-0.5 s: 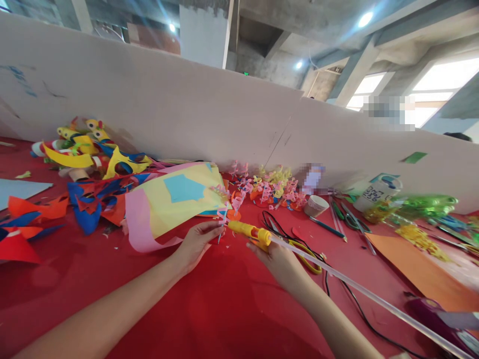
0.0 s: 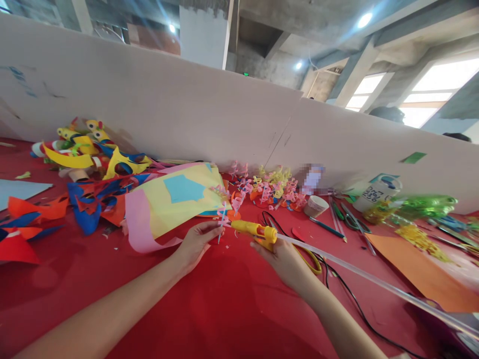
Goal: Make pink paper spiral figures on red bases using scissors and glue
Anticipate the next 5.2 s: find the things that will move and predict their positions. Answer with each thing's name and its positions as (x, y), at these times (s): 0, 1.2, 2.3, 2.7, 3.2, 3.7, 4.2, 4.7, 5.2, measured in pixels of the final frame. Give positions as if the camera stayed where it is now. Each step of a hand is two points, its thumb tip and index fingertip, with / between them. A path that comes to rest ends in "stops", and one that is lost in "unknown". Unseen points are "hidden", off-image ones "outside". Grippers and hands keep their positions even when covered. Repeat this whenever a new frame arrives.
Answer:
yellow hot glue gun: (257, 231) (307, 225) stops
pink paper spiral figure on a stick with red base: (222, 223) (226, 228) (228, 232) stops
left hand: (224, 229)/(222, 224) (227, 234)/(224, 229) (233, 241)/(227, 234) (234, 242)/(229, 234) (233, 242)/(228, 229) (230, 241)/(228, 232) (232, 241)/(227, 231) stops
right hand: (253, 243)/(252, 241) (305, 222)/(315, 232) (231, 234)/(228, 237) (231, 238)/(229, 239) (246, 226)/(245, 225) (238, 230)/(243, 229) (238, 234)/(239, 225) (238, 232)/(237, 234) (237, 232)/(237, 232)

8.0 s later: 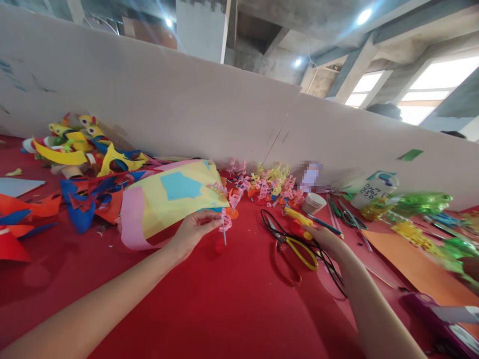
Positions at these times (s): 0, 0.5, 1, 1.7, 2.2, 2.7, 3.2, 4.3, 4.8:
yellow hot glue gun: (302, 220) (265, 217) (251, 233) (249, 234) (247, 237) (247, 237) (250, 233) (251, 233) (247, 235)
left hand: (223, 221)/(222, 219) (220, 218)/(217, 216) (222, 218)/(217, 218) (220, 219)/(218, 219) (220, 218)/(218, 219) (220, 218)/(219, 218) (219, 215)/(218, 217) (220, 213)/(220, 208) (222, 217)/(220, 211)
right hand: (298, 225)/(302, 234) (262, 233)/(258, 232) (250, 246)/(250, 245) (248, 246)/(249, 249) (247, 247)/(249, 252) (247, 248)/(249, 250) (252, 245)/(252, 247) (250, 245)/(250, 245) (247, 247)/(250, 250)

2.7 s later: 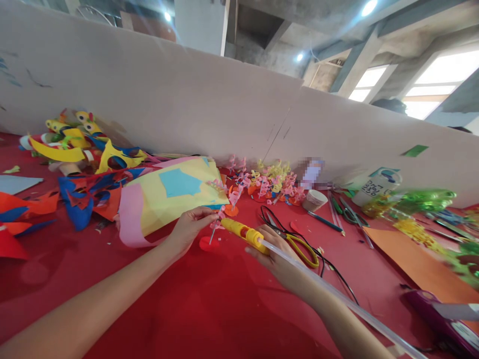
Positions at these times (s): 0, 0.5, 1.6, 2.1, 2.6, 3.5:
left hand: (219, 216)/(218, 216) (218, 213)/(217, 215) (219, 211)/(219, 206) (221, 214)/(219, 209) (220, 213)/(219, 209) (221, 214)/(218, 213)

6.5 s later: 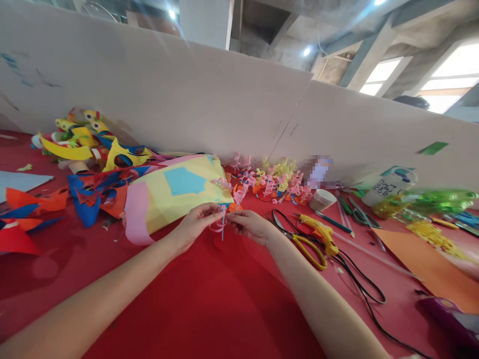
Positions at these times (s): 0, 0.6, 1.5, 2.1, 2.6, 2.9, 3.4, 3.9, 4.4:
pink paper spiral figure on a stick with red base: (222, 222) (222, 223) (223, 221) (223, 220) (223, 219) (222, 218) (224, 204) stops
left hand: (225, 213)/(223, 213) (225, 213)/(223, 213) (225, 219)/(225, 213) (225, 219)/(224, 214) (225, 219)/(222, 214) (223, 217)/(222, 212) (205, 205)/(211, 192) (223, 214)/(225, 213) (226, 219)/(228, 215)
right hand: (225, 216)/(226, 220) (226, 217)/(227, 220) (226, 212)/(227, 218) (228, 211)/(229, 218) (226, 232)/(221, 223) (224, 236)/(220, 231) (227, 220)/(226, 218) (226, 215)/(228, 217) (225, 213)/(227, 218)

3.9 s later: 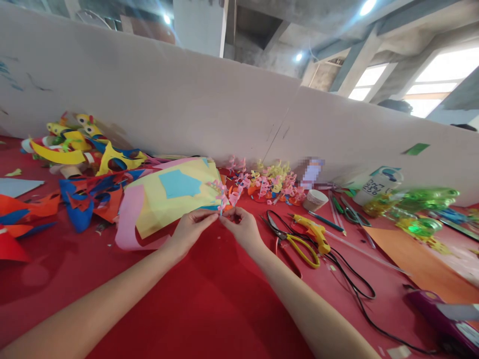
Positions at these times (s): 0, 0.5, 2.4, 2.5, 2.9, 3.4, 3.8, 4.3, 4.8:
yellow hot glue gun: (313, 229) (313, 229) (311, 226) (316, 218) (289, 211) (242, 229) (236, 227) stops
pink paper spiral figure on a stick with red base: (222, 203) (220, 204) (215, 218) stops
left hand: (218, 216)/(220, 215) (221, 221)/(223, 217) (217, 223)/(220, 224) (217, 224)/(220, 225) stops
right hand: (221, 217)/(223, 219) (220, 215)/(223, 220) (308, 228)/(320, 241) (311, 223)/(317, 235) (278, 222)/(273, 222) (239, 240)/(239, 236) (234, 239)/(236, 237) (236, 239)/(240, 237) (237, 240)/(241, 238)

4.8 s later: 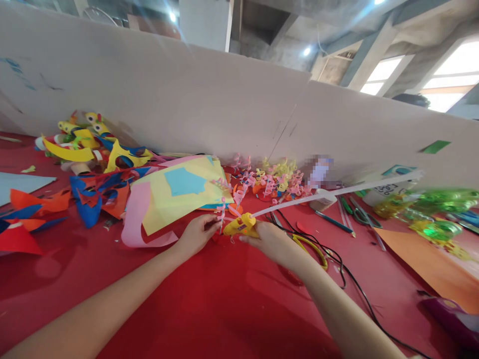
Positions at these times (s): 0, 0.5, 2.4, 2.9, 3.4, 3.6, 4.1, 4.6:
yellow hot glue gun: (241, 225) (247, 225) (316, 226) stops
right hand: (241, 238)/(246, 236) (245, 237)/(249, 238) (316, 222)/(324, 233) (236, 237)/(238, 243) (237, 234)/(236, 236) stops

